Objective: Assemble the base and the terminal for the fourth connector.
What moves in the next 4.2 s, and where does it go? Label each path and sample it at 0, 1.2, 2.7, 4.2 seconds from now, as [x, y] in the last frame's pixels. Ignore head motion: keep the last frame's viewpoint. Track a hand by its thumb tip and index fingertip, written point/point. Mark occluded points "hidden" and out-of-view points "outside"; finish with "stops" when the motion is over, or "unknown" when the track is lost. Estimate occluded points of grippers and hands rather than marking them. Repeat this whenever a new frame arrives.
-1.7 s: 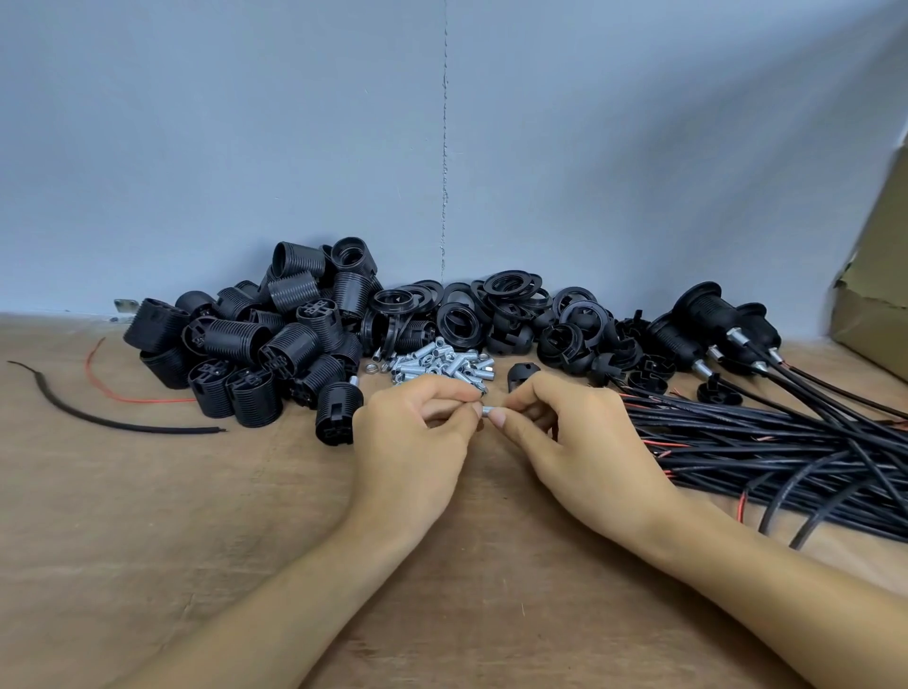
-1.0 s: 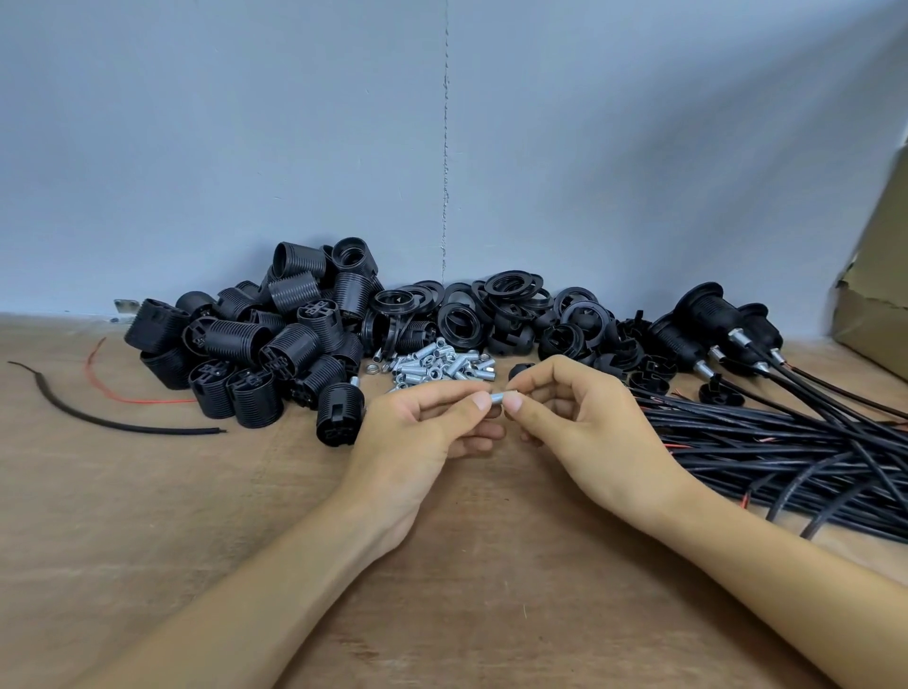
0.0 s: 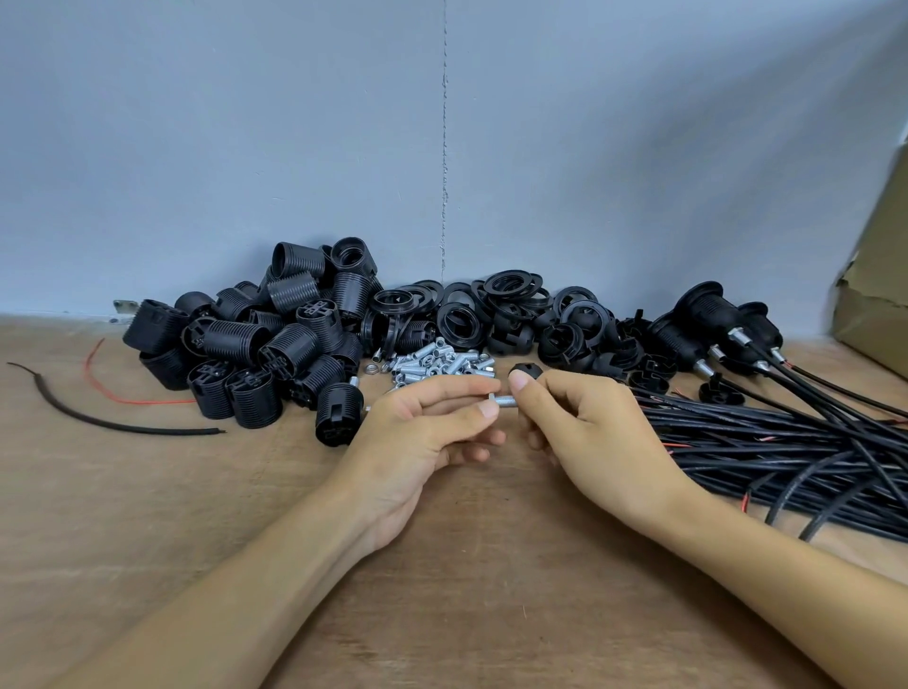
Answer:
left hand: [496, 413]/[504, 391] [486, 401]/[503, 385] [430, 345]/[484, 389] [407, 345]/[477, 377]
right hand: [514, 373]/[530, 436] [509, 398]/[515, 407] [512, 389]/[519, 406] [506, 390]/[515, 420]

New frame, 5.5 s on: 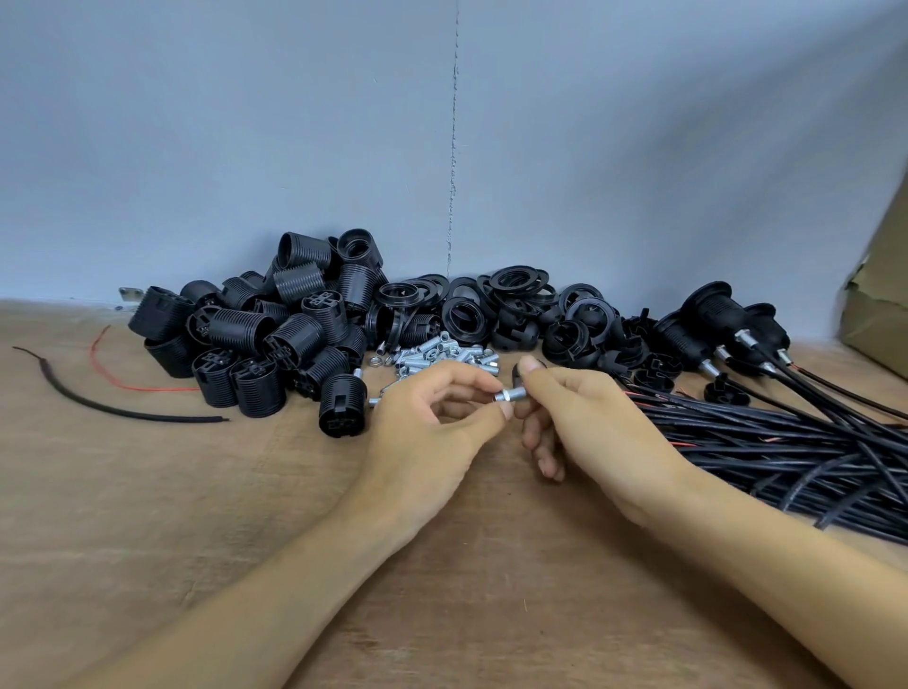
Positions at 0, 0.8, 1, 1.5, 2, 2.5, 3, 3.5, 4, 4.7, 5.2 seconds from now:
silver threaded metal tube: [514, 393] [491, 387] [486, 384] [494, 400] [463, 389] [479, 396] [486, 395] stops
small silver hex nut: [506, 395] [492, 386] [493, 390] [494, 400] [465, 389] [480, 395] [486, 395] [487, 395] stops
black domed base cap: [522, 372] [535, 377] [530, 368] [500, 387] [475, 403] [492, 410] [504, 401] [505, 392] stops
left hand: [506, 406]/[500, 389] [498, 388]/[495, 379] [477, 378]/[494, 373] [485, 405]/[485, 393] [459, 391]/[471, 363] [474, 395]/[480, 381] [477, 393]/[473, 380] [474, 394]/[478, 392] [483, 404]/[485, 396] stops
right hand: [529, 349]/[515, 409] [529, 378]/[522, 356] [529, 381]/[530, 335] [523, 419]/[505, 361] [500, 435]/[492, 355] [507, 427]/[496, 386] [512, 422]/[506, 383] [519, 404]/[497, 362] [524, 365]/[501, 375] [542, 328]/[506, 394] [530, 343]/[528, 442]

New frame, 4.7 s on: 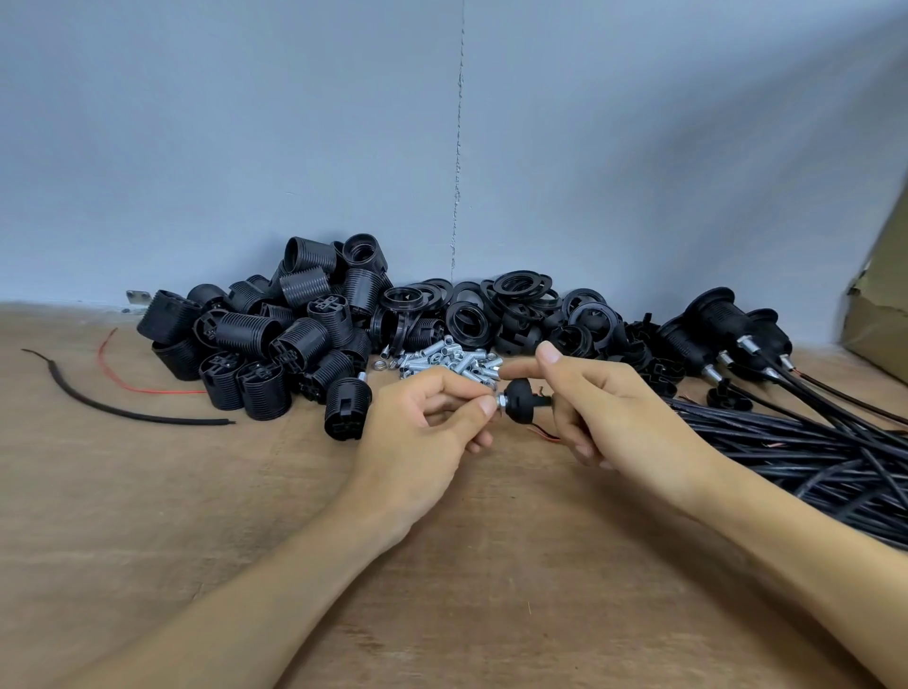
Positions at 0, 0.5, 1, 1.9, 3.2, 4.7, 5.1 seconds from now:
silver threaded metal tube: [498, 402] [493, 399] [483, 388] [504, 412] hidden hidden hidden
black domed base cap: [519, 401] [516, 400] [506, 384] [521, 407] [504, 394] [394, 384] [425, 391]
black two-wire cable: hidden hidden hidden hidden hidden [543, 412] [539, 391]
left hand: [488, 406]/[494, 402] [484, 403]/[489, 402] [474, 393]/[481, 394] [495, 415]/[497, 420] [503, 401]/[493, 438] [409, 350]/[431, 379] [491, 358]/[467, 381]
right hand: [547, 333]/[511, 398] [535, 348]/[532, 446] [501, 422]/[504, 449] [524, 391]/[509, 403] [574, 384]/[581, 383] [529, 418]/[545, 428] [525, 397]/[519, 392]

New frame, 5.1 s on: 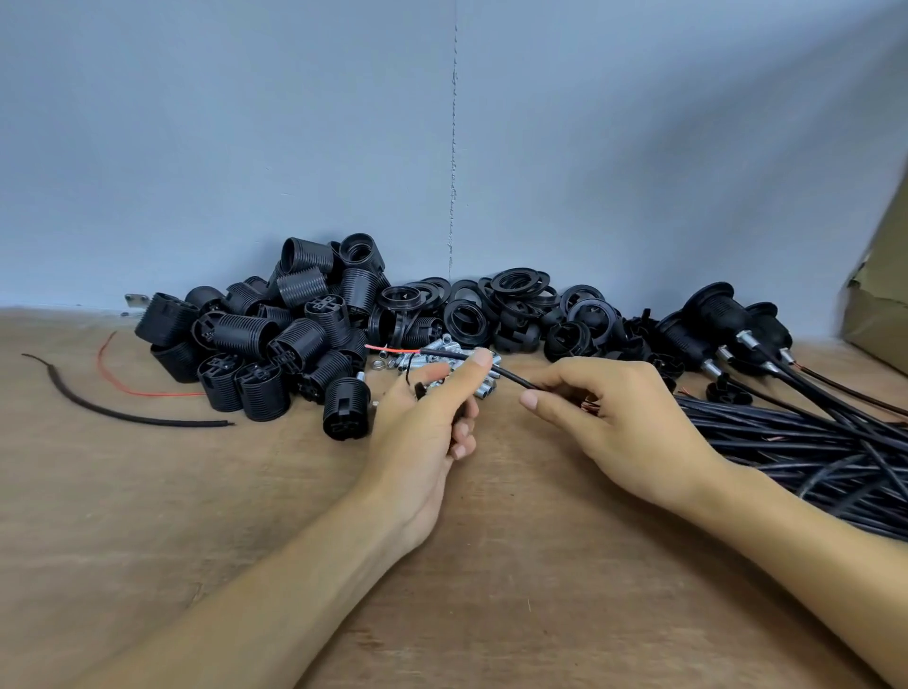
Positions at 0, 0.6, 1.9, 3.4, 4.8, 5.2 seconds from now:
silver threaded metal tube: hidden hidden [482, 442] [546, 454] [494, 377] [514, 399]
small silver hex nut: hidden hidden hidden [545, 443] [485, 377] [506, 398]
black domed base cap: [423, 389] [446, 401] [499, 418] [532, 431] [467, 371] [489, 385]
black two-wire cable: [536, 388] [506, 404] [626, 264] [504, 298] [426, 374] [549, 403]
left hand: [487, 356]/[465, 379] [440, 351]/[457, 376] [547, 436]/[533, 408] [559, 420]/[553, 407] [474, 375]/[462, 367] [496, 392]/[495, 382]
right hand: [522, 394]/[516, 389] [517, 421]/[509, 414] [550, 336]/[558, 364] [524, 362]/[493, 377] [581, 356]/[564, 356] [610, 379]/[606, 378]

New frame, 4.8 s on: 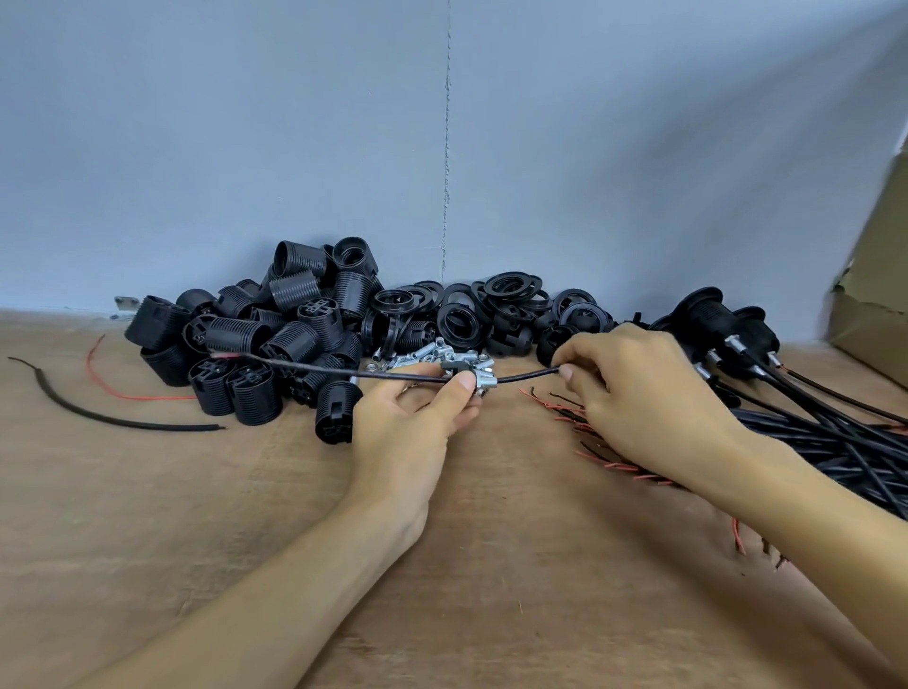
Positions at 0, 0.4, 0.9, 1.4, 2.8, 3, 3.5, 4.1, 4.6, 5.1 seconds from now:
silver threaded metal tube: [487, 381] [507, 403] [492, 383] [534, 418] hidden hidden hidden hidden hidden hidden
small silver hex nut: [478, 381] [498, 401] [482, 383] [525, 416] hidden hidden hidden hidden hidden hidden
black domed base cap: [460, 375] [481, 389] [468, 384] [508, 412] [533, 421] [549, 379] [557, 397] [567, 400] [560, 409] [571, 406]
black two-wire cable: [418, 378] [541, 407] [531, 378] [620, 393] [493, 424] [509, 367] [515, 395] [525, 395] [671, 404] [674, 400]
black threaded socket terminal: [336, 412] [336, 412] [336, 412] [336, 412] [386, 360] [460, 386] [478, 427] [462, 386] [476, 412] [467, 414]
left hand: [466, 379]/[455, 371] [489, 396]/[487, 386] [469, 379]/[464, 378] [524, 427]/[507, 408] [387, 416]/[426, 346] [460, 412]/[487, 358] [505, 447]/[500, 373] [475, 368]/[475, 361] [471, 433]/[479, 392] [486, 454]/[495, 389]
right hand: [572, 359]/[556, 360] [601, 382]/[598, 381] [551, 381]/[527, 372] [642, 382]/[620, 375] [508, 428]/[502, 425] [529, 376]/[520, 373] [528, 402]/[526, 402] [524, 400]/[536, 408] [523, 398]/[527, 410] [519, 404]/[525, 414]

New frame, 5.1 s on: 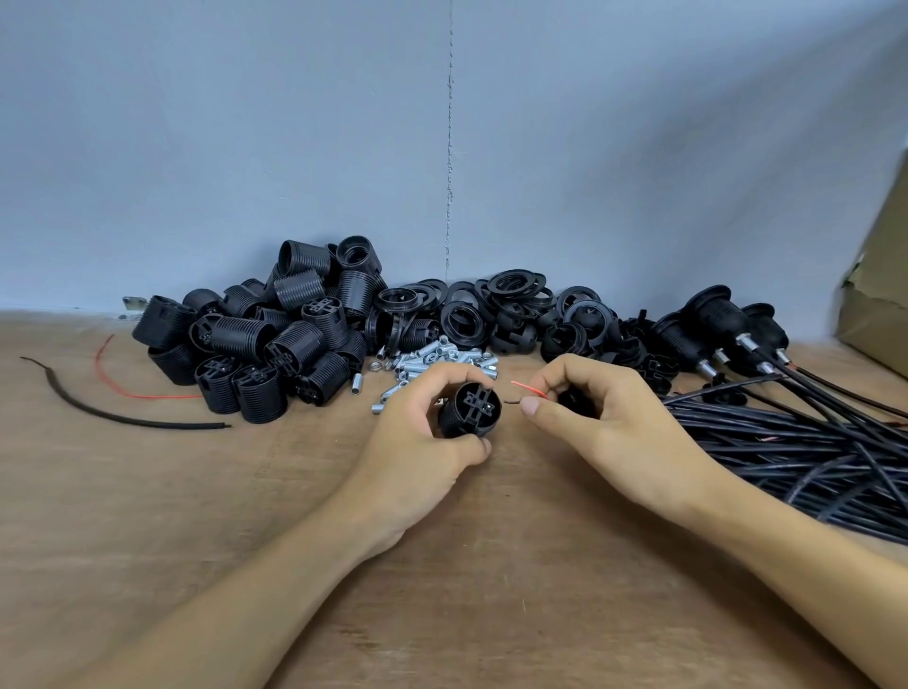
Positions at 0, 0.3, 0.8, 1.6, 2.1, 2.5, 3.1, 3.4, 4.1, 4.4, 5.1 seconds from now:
black domed base cap: [575, 403] [573, 411] [573, 412] [570, 419] [568, 421] [569, 426] [573, 426] [573, 418] [570, 420] stops
black two-wire cable: [678, 398] [674, 398] [667, 398] [662, 396] [659, 396] stops
black threaded socket terminal: [470, 412] [467, 415] [464, 415] [468, 418] [471, 419] [473, 426] [479, 430] [475, 421] stops
left hand: [490, 452]/[499, 387] [475, 453]/[497, 393] [481, 450]/[491, 393] [477, 452]/[492, 395] [479, 451]/[501, 400] [493, 454]/[510, 406] [514, 457]/[513, 411] [512, 450]/[508, 400] [504, 444]/[506, 400] [504, 449]/[508, 409] [507, 453]/[509, 410]
right hand: [522, 402]/[528, 412] [515, 410]/[520, 421] [513, 406]/[523, 424] [506, 417]/[524, 441] [508, 419]/[528, 440] [514, 419]/[546, 440] [516, 421]/[536, 442] [516, 414]/[528, 432] [514, 414]/[517, 431] stops

